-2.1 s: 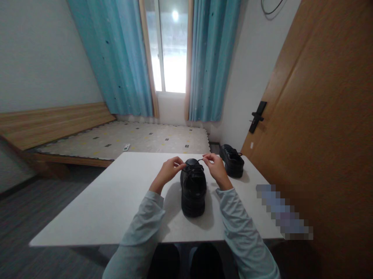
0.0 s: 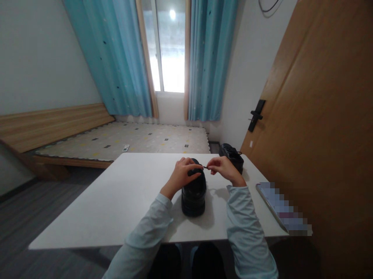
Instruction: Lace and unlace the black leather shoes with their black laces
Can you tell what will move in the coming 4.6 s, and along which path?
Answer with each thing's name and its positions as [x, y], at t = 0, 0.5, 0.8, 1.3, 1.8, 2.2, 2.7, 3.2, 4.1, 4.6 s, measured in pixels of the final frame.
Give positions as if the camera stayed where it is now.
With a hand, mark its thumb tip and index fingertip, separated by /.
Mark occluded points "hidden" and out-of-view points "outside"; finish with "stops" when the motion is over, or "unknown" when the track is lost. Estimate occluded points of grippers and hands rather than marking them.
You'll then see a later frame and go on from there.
black shoelace: [201, 168] [200, 169] [199, 169] [200, 168] [199, 168] [198, 169] [198, 171] [196, 174] stops
left hand: [199, 174]/[202, 168] [199, 175]/[199, 173] [198, 175]/[199, 173] [199, 174]/[198, 171] [199, 174]/[199, 173] [196, 173]/[196, 173] [196, 179]/[195, 179] [194, 189]/[191, 188] [190, 165]/[187, 167] [192, 166]/[188, 169]
right hand: [206, 169]/[207, 168] [205, 172]/[204, 172] [204, 171]/[203, 172] [203, 171]/[200, 169] [202, 170]/[201, 167] [207, 164]/[204, 164] [202, 167]/[201, 167] [200, 173]/[202, 169] [201, 164]/[202, 166] [197, 165]/[200, 168]

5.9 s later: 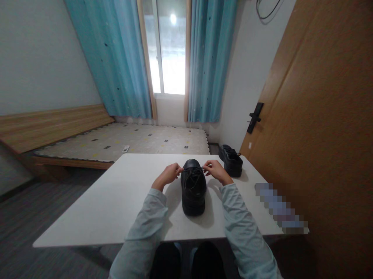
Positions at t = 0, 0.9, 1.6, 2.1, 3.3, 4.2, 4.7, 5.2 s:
left hand: [183, 169]/[180, 172] [186, 167]/[191, 167] [189, 167]/[189, 168] [187, 167]/[185, 170] [187, 166]/[184, 169] [185, 170]/[180, 172] [186, 172]/[181, 174] [187, 173]/[183, 175]
right hand: [201, 168]/[204, 169] [201, 166]/[198, 166] [200, 167]/[201, 169] [205, 171]/[206, 170] [202, 169]/[206, 169] [204, 173]/[208, 172] stops

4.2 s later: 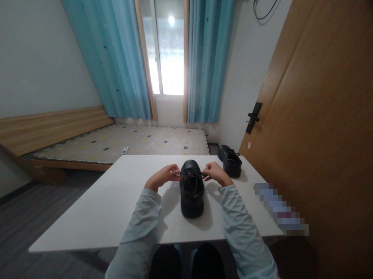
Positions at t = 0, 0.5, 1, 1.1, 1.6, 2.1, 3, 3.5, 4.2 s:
left hand: [183, 171]/[178, 173] [184, 173]/[179, 175] [185, 174]/[181, 176] [185, 173]/[182, 175] [192, 168]/[190, 166] [188, 169]/[185, 171] [184, 179]/[181, 182] [188, 166]/[186, 166] [188, 169]/[185, 172]
right hand: [202, 174]/[206, 172] [202, 176]/[205, 174] [203, 174]/[205, 173] [202, 172]/[204, 172] [194, 166]/[197, 167] [195, 169]/[198, 171] [205, 177]/[207, 179] [204, 166]/[201, 163] [199, 168]/[202, 169]

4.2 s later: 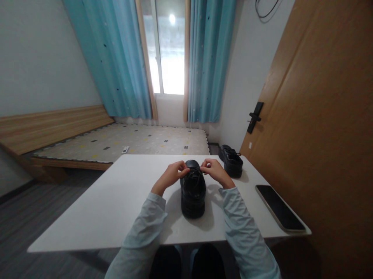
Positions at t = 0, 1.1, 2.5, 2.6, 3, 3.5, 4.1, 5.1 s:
left hand: [189, 170]/[186, 173] [182, 176]/[180, 177] [196, 175]/[199, 173] [196, 175]/[198, 174] [196, 175]/[197, 175] [197, 187]/[195, 176] [193, 182]/[192, 178] [195, 171]/[193, 167]
right hand: [200, 169]/[203, 170] [203, 174]/[206, 174] [225, 161]/[228, 169] [240, 164]/[243, 172] [258, 171]/[259, 179] [206, 174]/[208, 174] [200, 180]/[197, 179] [194, 169]/[193, 171]

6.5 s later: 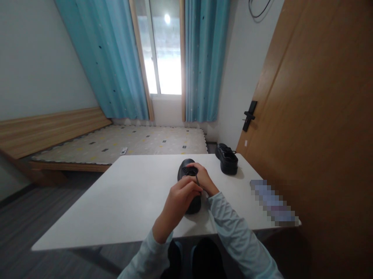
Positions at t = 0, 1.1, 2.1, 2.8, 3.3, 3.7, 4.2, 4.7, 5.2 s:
black shoelace: [195, 175] [192, 176] [187, 159] [190, 165] stops
left hand: [197, 188]/[201, 193] [197, 195]/[200, 200] [183, 154]/[180, 155] [191, 170]/[187, 170] [189, 170]/[189, 171] [189, 165]/[190, 166] [188, 162]/[188, 161] [189, 163]/[189, 163] [190, 168]/[189, 166]
right hand: [186, 176]/[187, 167] [183, 178]/[185, 167] [184, 169]/[187, 169] [186, 166]/[191, 169] [188, 164]/[189, 166] [194, 159]/[192, 160] [187, 167]/[183, 166] [186, 166]/[186, 168] [189, 164]/[188, 165]

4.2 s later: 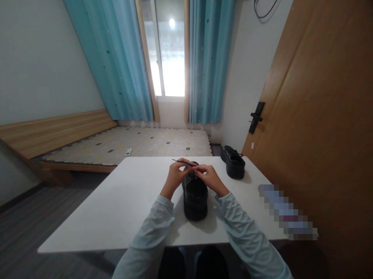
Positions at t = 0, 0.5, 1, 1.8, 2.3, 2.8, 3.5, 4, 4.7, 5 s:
black shoelace: [193, 167] [194, 166] [195, 168] [195, 167] [196, 169] [196, 173] [196, 171] [195, 174] [196, 177] [196, 178]
left hand: [196, 167]/[196, 166] [196, 168]/[196, 167] [197, 173]/[196, 170] [196, 173]/[194, 174] [197, 174]/[192, 174] [192, 170]/[191, 173] [188, 162]/[188, 166] [187, 160]/[185, 167] [188, 164]/[185, 170] [188, 166]/[184, 171]
right hand: [194, 171]/[190, 170] [194, 171]/[193, 173] [196, 169]/[195, 170] [195, 167]/[194, 168] [199, 165]/[195, 165] [204, 164]/[200, 166] [206, 162]/[203, 167] [208, 162]/[207, 168] [207, 163]/[209, 168] [206, 166]/[209, 169]

